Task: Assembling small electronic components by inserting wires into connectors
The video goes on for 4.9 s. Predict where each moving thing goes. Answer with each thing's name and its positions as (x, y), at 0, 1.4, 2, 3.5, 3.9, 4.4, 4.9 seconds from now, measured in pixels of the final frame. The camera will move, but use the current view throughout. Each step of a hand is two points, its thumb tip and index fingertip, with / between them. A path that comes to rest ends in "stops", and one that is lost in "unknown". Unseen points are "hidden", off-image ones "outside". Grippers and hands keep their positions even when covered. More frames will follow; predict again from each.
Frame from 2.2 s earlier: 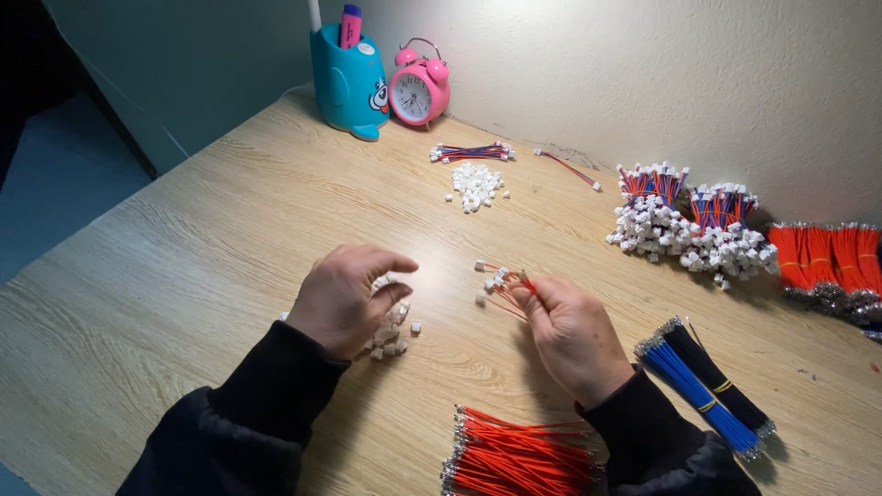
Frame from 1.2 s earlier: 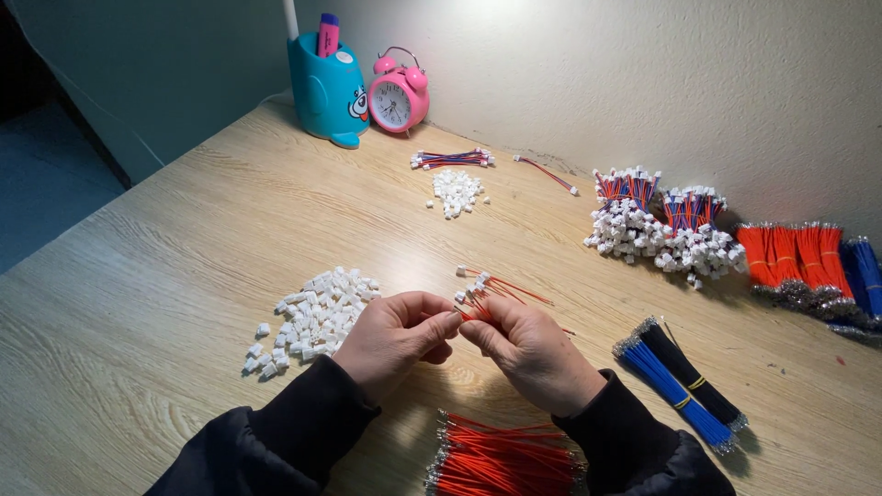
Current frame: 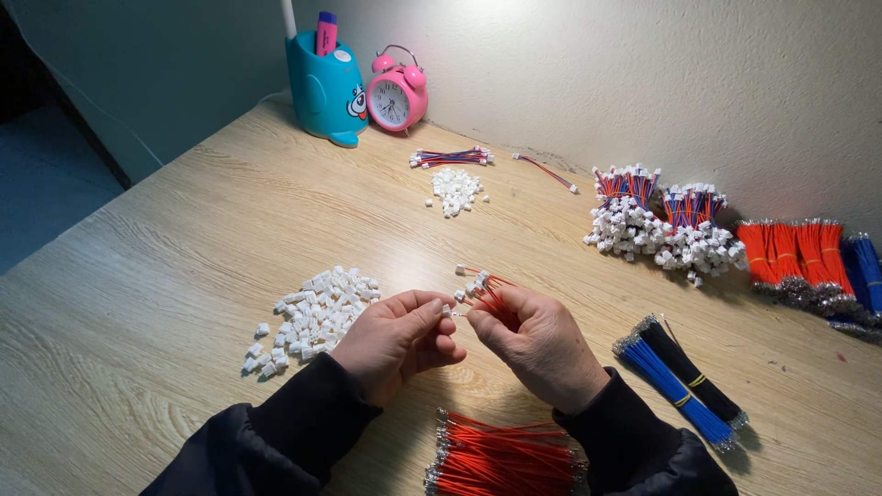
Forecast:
small bunch of red wires: (493, 309) (485, 311) (475, 313) (533, 319) (543, 290) (567, 297) (676, 403)
large pile of white connectors: (316, 317) (316, 317) (316, 317) (190, 404) (33, 445) stops
white connector: (448, 310) (451, 313) (451, 317) (425, 339) (425, 339) hidden hidden
left hand: (443, 303)/(450, 306) (448, 304)/(456, 308) (448, 304)/(457, 309) (339, 390)/(320, 276) (349, 401)/(341, 292) (510, 383)/(501, 343) (451, 337)/(451, 279)
right hand: (470, 315)/(480, 328) (476, 321)/(495, 336) (463, 323)/(475, 334) (514, 318)/(502, 321) (519, 282)/(508, 275) (540, 287)/(526, 281) (653, 404)/(633, 408)

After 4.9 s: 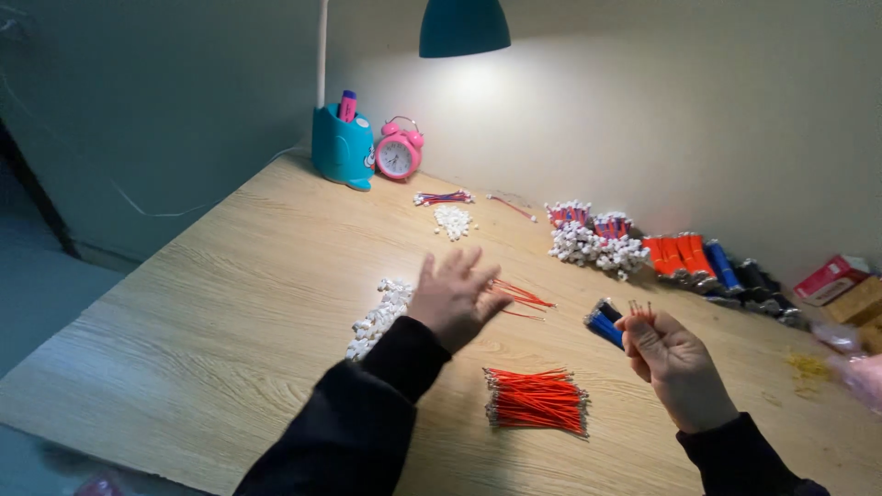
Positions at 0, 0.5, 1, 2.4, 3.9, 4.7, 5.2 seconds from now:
small bunch of red wires: (642, 316) (507, 278) (506, 265) stops
large pile of white connectors: (379, 317) (424, 296) (448, 340) stops
left hand: (511, 299)/(495, 268) (430, 279)/(421, 246) (440, 282)/(447, 264) (481, 280)/(483, 277) (471, 271)/(473, 270) (474, 271)/(482, 276) (478, 269)/(480, 281)
right hand: (631, 318)/(620, 326) (501, 283)/(499, 286) (497, 268)/(492, 267) (493, 281)/(492, 284) stops

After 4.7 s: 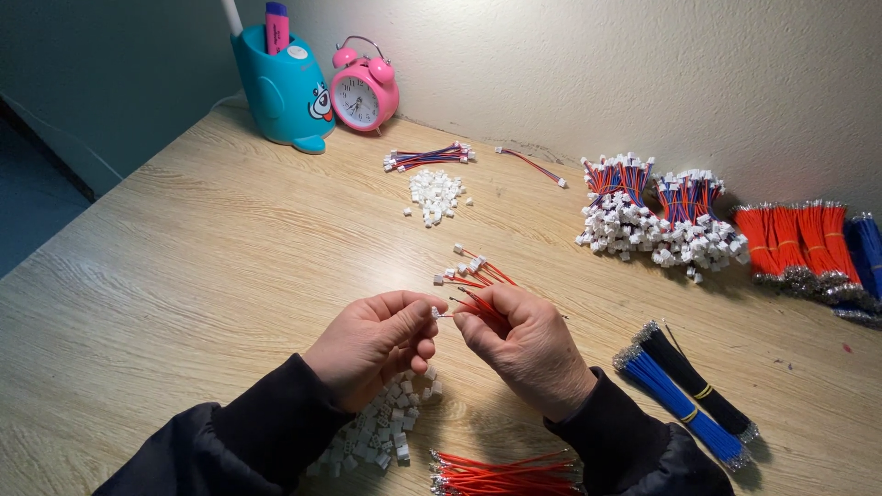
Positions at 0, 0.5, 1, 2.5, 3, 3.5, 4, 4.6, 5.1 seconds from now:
white connector: (434, 313) (440, 315) (442, 304) (452, 300) stops
right hand: (460, 319)/(461, 322) (458, 322)/(456, 325) (449, 317)/(445, 322) (460, 318)/(458, 319) (458, 314)/(466, 325) (459, 314)/(466, 330) (458, 316)/(474, 335) (459, 317)/(472, 333) (458, 322)/(464, 328)

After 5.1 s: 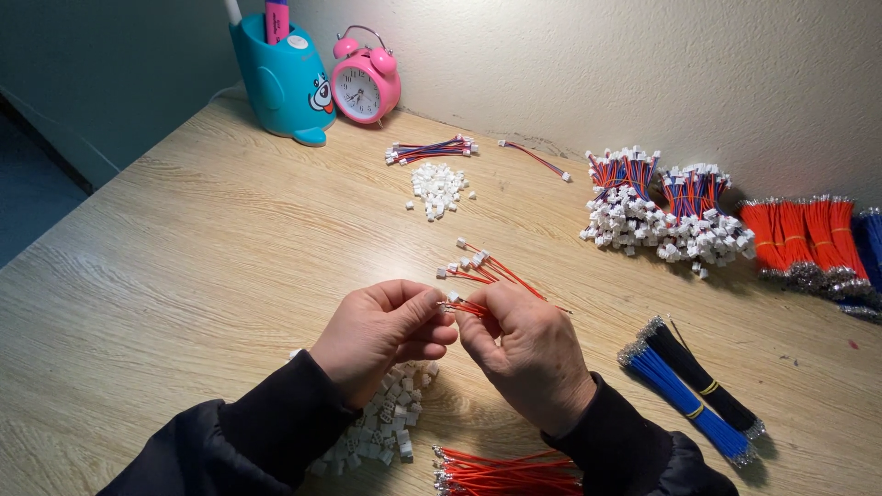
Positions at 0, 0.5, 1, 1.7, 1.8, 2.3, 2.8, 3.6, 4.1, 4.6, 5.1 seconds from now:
small bunch of red wires: (470, 307) (486, 285) (477, 288) (459, 314) (458, 316) (463, 309) (480, 306) (476, 308) (476, 308) (468, 318) (486, 280)
white connector: (442, 304) (459, 285) (462, 282) hidden hidden hidden hidden hidden hidden hidden hidden
white connector: hidden hidden hidden hidden hidden hidden (435, 304) (432, 306) (433, 307) (441, 314) (454, 285)
left hand: (437, 295)/(442, 305) (451, 319)/(443, 304) (443, 383)/(435, 375) (443, 319)/(448, 307) (445, 319)/(448, 311) (444, 306)/(450, 309) (432, 303)/(442, 294) (422, 284)/(434, 302) (430, 286)/(433, 314) (441, 295)/(435, 315) (423, 332)/(428, 313)
right hand: (461, 317)/(467, 323) (484, 289)/(476, 298) (473, 303)/(475, 314) (453, 326)/(460, 349) (450, 328)/(453, 346) (455, 321)/(458, 335) (460, 310)/(471, 318) (457, 314)/(459, 320) (461, 315)/(463, 321) (458, 322)/(458, 333) (486, 282)/(474, 287)

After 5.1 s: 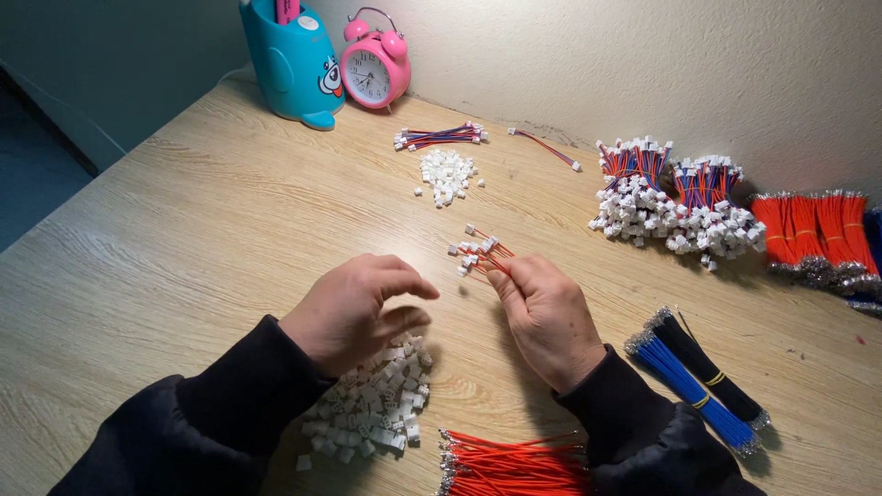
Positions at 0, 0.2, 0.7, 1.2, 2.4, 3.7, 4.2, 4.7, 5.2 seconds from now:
small bunch of red wires: (496, 266) (497, 266) (491, 278) (469, 295) hidden hidden hidden hidden hidden
red wire with white connector: hidden hidden hidden hidden (459, 295) (455, 294) (461, 295) (472, 282) (469, 305)
left hand: (431, 316)/(437, 297) (437, 373)/(435, 355) (425, 375)/(425, 359) (436, 379)/(422, 366) (452, 303)/(460, 299) (437, 275)/(445, 285) (449, 284)/(453, 299) (434, 312)/(436, 281) (439, 326)/(432, 315)
right hand: (496, 268)/(483, 273) (488, 267)/(477, 267) (481, 282)/(487, 276) (465, 302)/(467, 304) (462, 302)/(456, 302) (467, 302)/(469, 312) (463, 303)/(466, 317) (485, 277)/(478, 274) (481, 284)/(472, 272)

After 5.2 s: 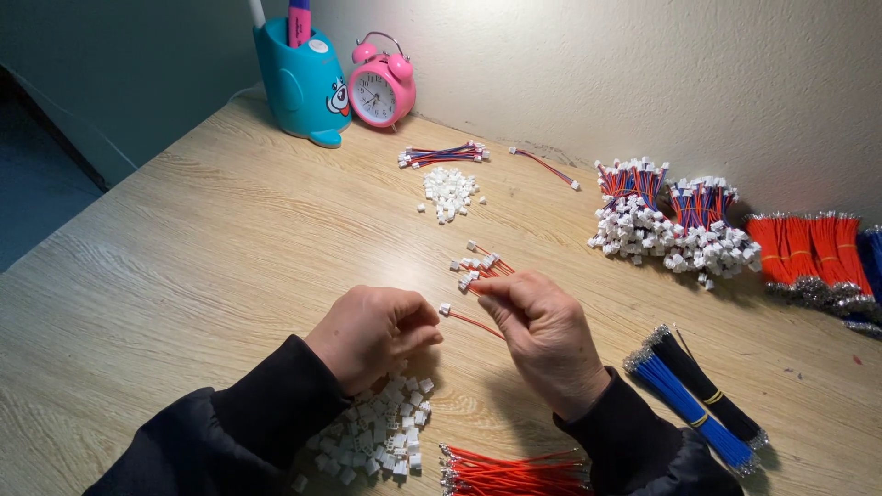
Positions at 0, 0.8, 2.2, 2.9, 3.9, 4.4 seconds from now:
left hand: (439, 340)/(432, 329) (436, 293)/(447, 306) (448, 304)/(452, 317) (450, 302)/(460, 309) (444, 306)/(455, 303) (452, 308)/(458, 304)
right hand: (480, 299)/(471, 287) (468, 315)/(463, 312) (468, 322)/(469, 331) (469, 319)/(467, 325) (473, 317)/(467, 324) (464, 318)/(463, 324)

